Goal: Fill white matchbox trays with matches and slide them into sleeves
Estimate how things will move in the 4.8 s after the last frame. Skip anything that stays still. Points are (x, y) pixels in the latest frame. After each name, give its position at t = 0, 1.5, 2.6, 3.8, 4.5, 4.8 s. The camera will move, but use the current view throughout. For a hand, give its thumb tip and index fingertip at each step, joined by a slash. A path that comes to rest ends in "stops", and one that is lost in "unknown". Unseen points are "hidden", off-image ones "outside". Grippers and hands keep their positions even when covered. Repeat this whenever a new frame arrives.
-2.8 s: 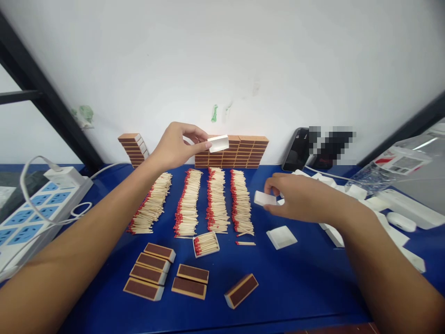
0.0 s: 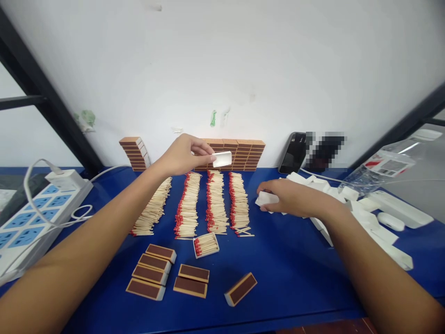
orange and brown matchbox sleeve: (241, 289) (241, 289) (241, 178) (238, 179) (229, 156) (180, 159)
white matchbox tray: hidden hidden hidden (226, 176) (191, 174) (152, 172)
left hand: (218, 161)/(215, 159) (234, 169)/(234, 172) (237, 186)/(235, 181) (233, 188)/(229, 182) (191, 183)/(189, 173) (157, 180)/(152, 172)
right hand: (261, 204)/(257, 195) (308, 183)/(325, 179) (246, 173)/(247, 173) (236, 187)/(236, 173) (227, 164)/(227, 153) (184, 164)/(185, 157)

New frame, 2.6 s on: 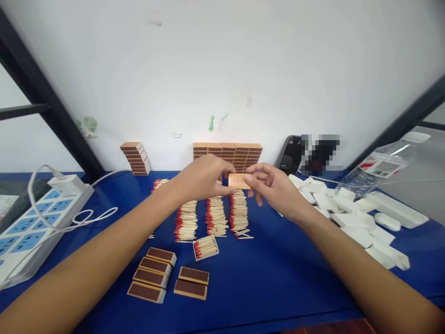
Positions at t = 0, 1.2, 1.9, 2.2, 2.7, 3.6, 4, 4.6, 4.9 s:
orange and brown matchbox sleeve: (239, 181) (237, 182) (227, 160) (180, 163) (180, 172) (181, 173) stops
white matchbox tray: hidden (225, 179) (190, 177) (153, 176) (149, 178) (150, 178) (150, 179) (151, 180) (153, 181)
left hand: (236, 188)/(233, 183) (232, 191)/(228, 184) (191, 186)/(189, 176) (157, 183)/(152, 175) (149, 184)/(145, 176) (150, 185)/(147, 176) (150, 185)/(147, 176) (153, 186)/(148, 178) (154, 187)/(150, 179)
right hand: (243, 176)/(246, 175) (235, 190)/(234, 176) (226, 167)/(226, 157) (183, 167)/(184, 160) (184, 167)/(182, 166) (184, 173)/(179, 173) (179, 165)/(172, 168) (184, 166)/(174, 166) (197, 157)/(191, 163)

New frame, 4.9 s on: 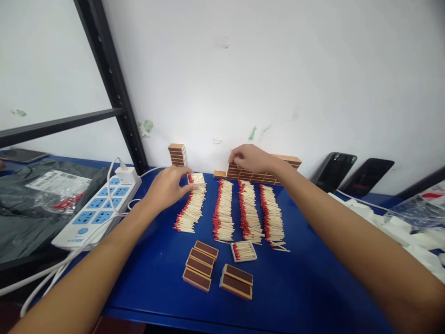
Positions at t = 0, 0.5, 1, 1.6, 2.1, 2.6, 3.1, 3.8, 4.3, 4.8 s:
white matchbox tray: (196, 179) (196, 180) (200, 184) (199, 188) (194, 194) (195, 192) (207, 183) (273, 173) (284, 175) hidden
left hand: (197, 185)/(193, 177) (196, 186)/(193, 176) (202, 189)/(202, 179) (198, 188)/(197, 172) (191, 176)/(186, 177) (185, 180)/(184, 179) (180, 209)/(184, 204) (205, 191)/(202, 194) (226, 210)/(224, 211) (233, 244)/(224, 236)
right hand: (237, 162)/(230, 167) (237, 168)/(230, 169) (211, 179)/(212, 186) (200, 191)/(202, 199) (199, 198)/(201, 200) (200, 197)/(201, 196) (215, 189)/(214, 188) (280, 179)/(281, 177) (294, 177)/(296, 178) (297, 203)/(298, 206)

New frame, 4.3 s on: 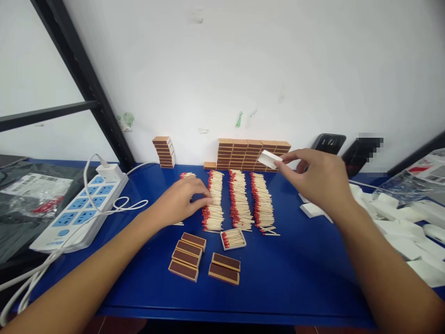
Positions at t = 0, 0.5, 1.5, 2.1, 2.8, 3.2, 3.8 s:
white matchbox tray: (233, 239) (233, 239) (218, 195) (214, 189) (214, 188) (238, 170) hidden
left hand: (212, 200)/(211, 202) (216, 233)/(209, 227) (216, 192)/(215, 195) (212, 189)/(212, 189) (210, 191)/(212, 186) (206, 184)/(206, 178) (206, 184)/(207, 181)
right hand: (279, 161)/(282, 162) (282, 187)/(284, 190) (220, 203)/(220, 192) (222, 193)/(221, 193) (224, 191)/(220, 190) (251, 173)/(249, 171) (289, 184)/(289, 185)

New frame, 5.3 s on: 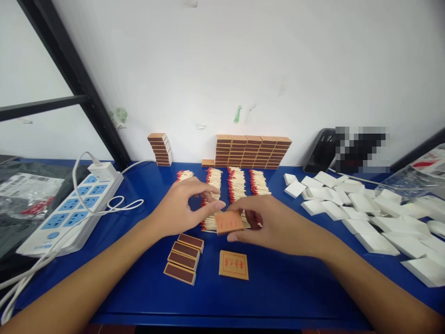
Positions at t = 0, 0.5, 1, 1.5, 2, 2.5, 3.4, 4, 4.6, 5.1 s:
orange and brown matchbox sleeve: (229, 222) (226, 191) (226, 195) (228, 197) (234, 191) (287, 177) (290, 201) stops
white matchbox tray: hidden hidden (214, 196) (215, 196) (216, 192) (232, 212) (231, 213) (236, 256) stops
orange and brown matchbox sleeve: (234, 264) (234, 264) (234, 264) (234, 264) (234, 264) (234, 264) (234, 274) (246, 211) (235, 202) (243, 214)
white matchbox tray: hidden hidden hidden hidden hidden hidden hidden hidden (217, 207) (229, 214)
left hand: (222, 206)/(223, 196) (220, 203)/(217, 187) (222, 204)/(220, 188) (222, 206)/(226, 188) (221, 206)/(217, 188) (227, 222)/(228, 201) (226, 226)/(228, 208) (238, 239)/(226, 211) (230, 215)/(229, 197) (229, 220)/(243, 203)
right hand: (229, 238)/(232, 226) (230, 201)/(236, 185) (231, 196)/(235, 193) (233, 189)/(230, 199) (236, 201)/(232, 184) (284, 181)/(287, 174) (252, 302)/(250, 271) (250, 226)/(247, 207) (240, 217)/(243, 205) (240, 220)/(229, 216)

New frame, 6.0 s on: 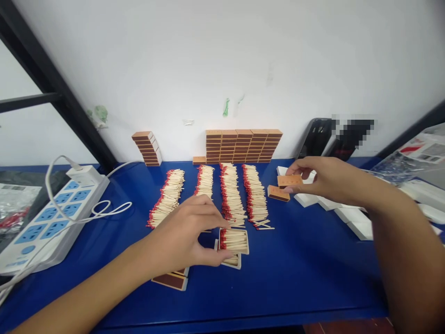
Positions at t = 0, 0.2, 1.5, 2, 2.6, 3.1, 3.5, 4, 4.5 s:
orange and brown matchbox sleeve: (289, 181) (281, 188) stops
orange and brown matchbox sleeve: hidden hidden (178, 239) (185, 217) (222, 196) (224, 199) (225, 198) (254, 163) (286, 162)
white matchbox tray: hidden hidden hidden hidden (206, 200) (205, 201) (206, 200) (196, 229) (202, 250)
orange and brown matchbox: hidden hidden (176, 253) (168, 260) stops
left hand: (233, 252)/(232, 231) (234, 262)/(234, 239) (194, 240)/(192, 244) (198, 214)/(193, 223) (218, 208)/(218, 187) (218, 209)/(221, 181) (216, 213)/(214, 190) (194, 241)/(199, 222) (192, 268)/(196, 240)
right hand: (281, 185)/(287, 180) (276, 197)/(283, 190) (269, 177)/(273, 176) (256, 173)/(259, 176) (224, 200)/(231, 197) (225, 206)/(221, 192) (226, 209)/(224, 189) (254, 172)/(256, 159) (284, 167)/(286, 161)

